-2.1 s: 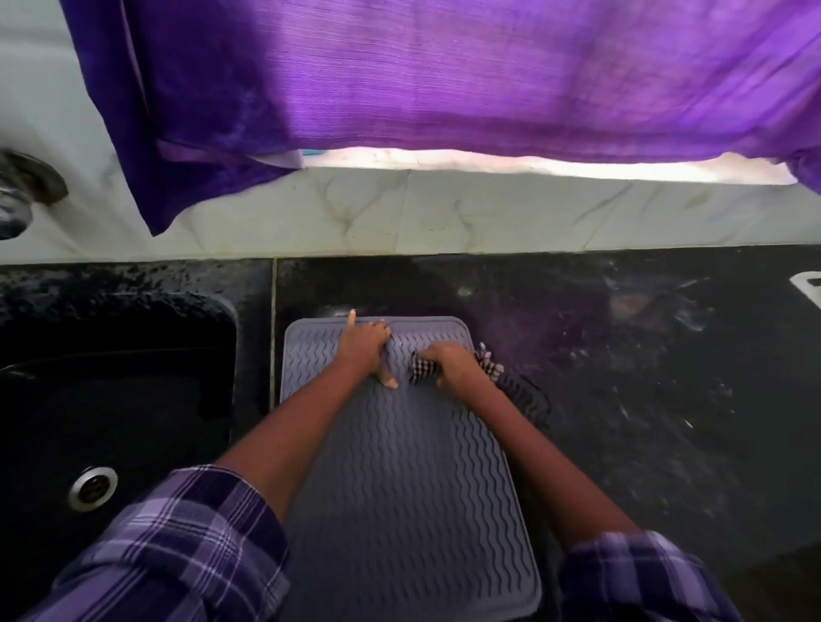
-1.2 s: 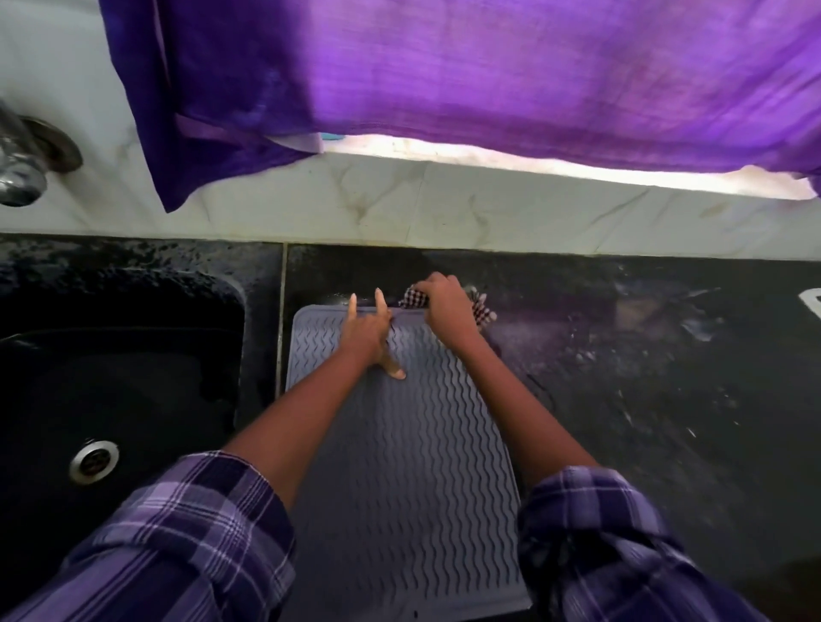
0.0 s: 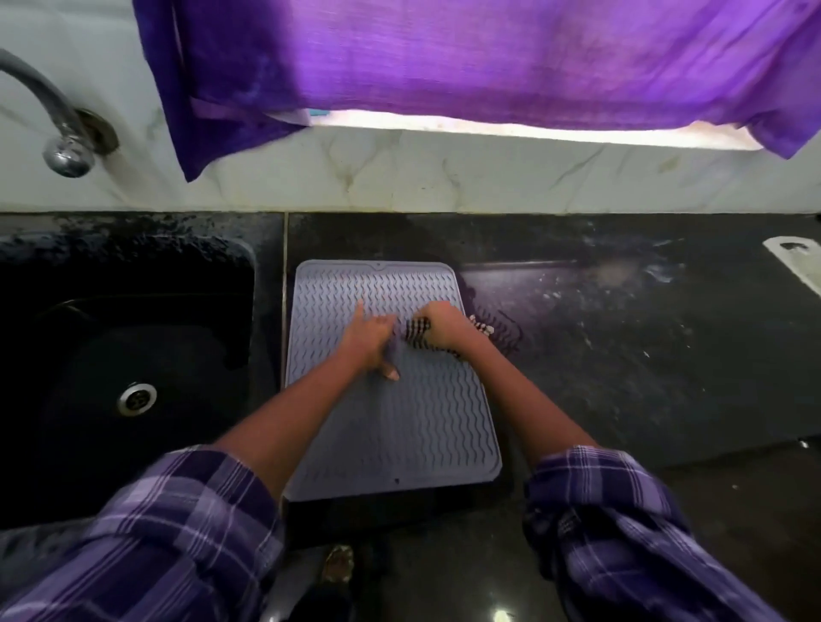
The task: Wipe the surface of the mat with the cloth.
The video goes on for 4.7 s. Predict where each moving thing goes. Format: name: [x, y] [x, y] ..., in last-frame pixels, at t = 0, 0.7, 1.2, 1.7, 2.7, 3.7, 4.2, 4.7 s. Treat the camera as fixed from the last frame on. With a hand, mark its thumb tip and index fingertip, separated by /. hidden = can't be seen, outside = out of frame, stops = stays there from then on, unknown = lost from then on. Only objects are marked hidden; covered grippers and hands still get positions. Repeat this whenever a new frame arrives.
black-and-white checkered cloth: [439, 333] [450, 371] [465, 461] [484, 443] [464, 278] [455, 277] [473, 279] [474, 312]
left hand: [400, 374]/[392, 309] [395, 400]/[388, 345] [396, 399]/[386, 345] [400, 398]/[388, 337] [416, 316]/[401, 280] stops
right hand: [429, 334]/[419, 329] [438, 380]/[423, 368] [446, 470]/[426, 458] [471, 433]/[461, 428] [448, 277]/[432, 268] [445, 275]/[433, 274] [471, 277]/[449, 274] [462, 313]/[446, 313]

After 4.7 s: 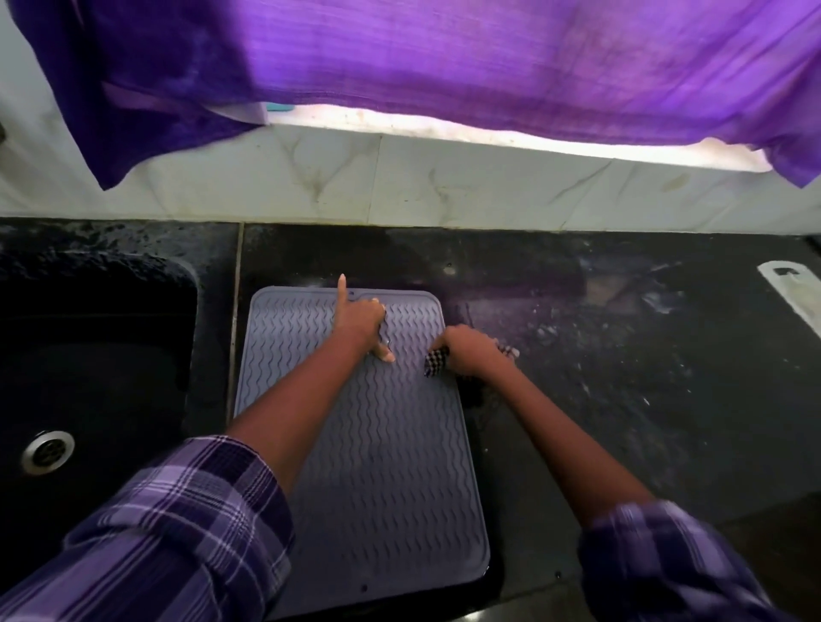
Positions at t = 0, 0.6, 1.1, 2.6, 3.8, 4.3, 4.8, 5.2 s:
black-and-white checkered cloth: [462, 357] [446, 377] [462, 402] [494, 576] [495, 353] [479, 387] [499, 470] [520, 589]
left hand: [396, 356]/[376, 309] [398, 358]/[380, 307] [392, 427]/[391, 341] [396, 486]/[385, 409] [397, 392]/[391, 355] [397, 390]/[391, 324] [424, 495]/[430, 423] [427, 491]/[428, 425]
right hand: [448, 358]/[429, 356] [436, 380]/[412, 375] [441, 411]/[421, 392] [457, 564]/[439, 536] [479, 345]/[453, 339] [462, 395]/[443, 381] [473, 469]/[455, 451] [497, 586]/[465, 554]

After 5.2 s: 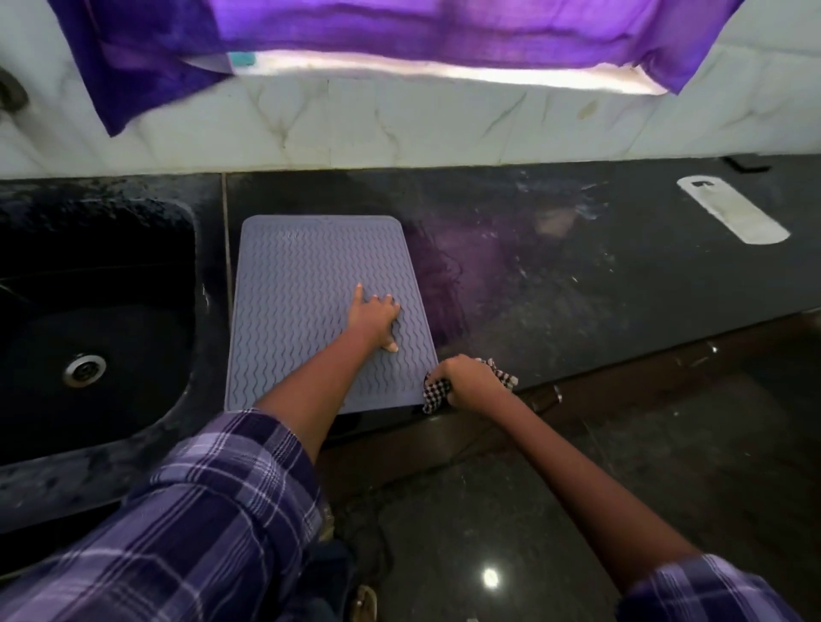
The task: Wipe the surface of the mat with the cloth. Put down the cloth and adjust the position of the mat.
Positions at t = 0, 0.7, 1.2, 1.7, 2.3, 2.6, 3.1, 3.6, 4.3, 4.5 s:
black-and-white checkered cloth: [464, 385] [397, 363] [448, 319] [529, 265] [516, 273] stops
gray ribbed silicone drying mat: [327, 309] [327, 309] [327, 309] [327, 309] [335, 319] [336, 324] [338, 322] [333, 294] [337, 297] [337, 299]
left hand: [395, 347]/[392, 303] [323, 348]/[312, 310] [289, 304]/[286, 296] [316, 277]/[312, 279] [241, 238]/[237, 243] [259, 218]/[256, 217] [260, 215]/[260, 213] [232, 185]/[231, 179] [244, 191]/[246, 189] [242, 194]/[243, 191]
right hand: [450, 392]/[426, 381] [376, 377]/[357, 368] [432, 306]/[424, 303] [502, 248]/[506, 236] [399, 227]/[394, 226] [394, 217]/[394, 217] [393, 210]/[390, 211] [382, 168]/[380, 168] [383, 182]/[384, 181] [379, 182]/[379, 181]

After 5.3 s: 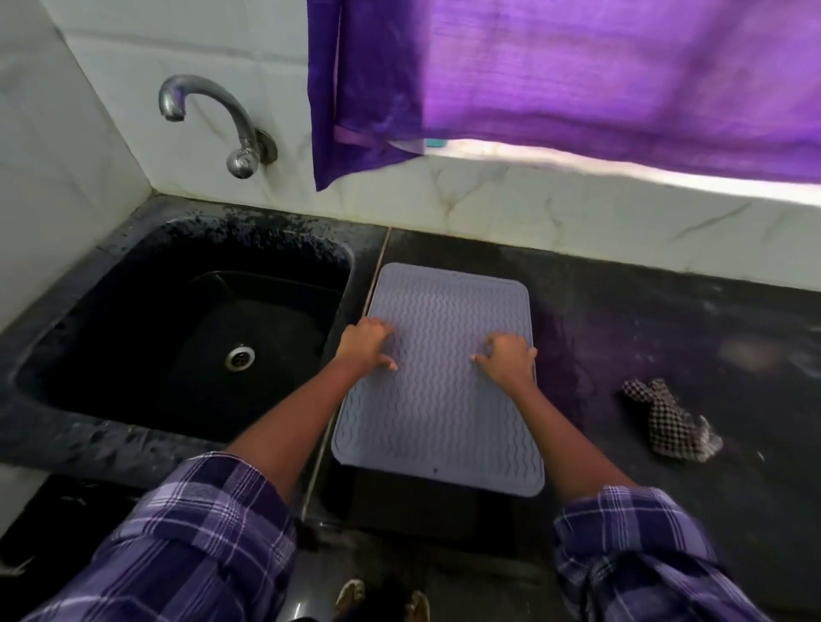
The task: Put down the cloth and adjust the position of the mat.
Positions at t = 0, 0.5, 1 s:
left hand: [394, 363]/[390, 328] [391, 426]/[383, 358] [390, 431]/[385, 362]
right hand: [474, 352]/[488, 347] [447, 414]/[474, 380] [448, 422]/[475, 394]

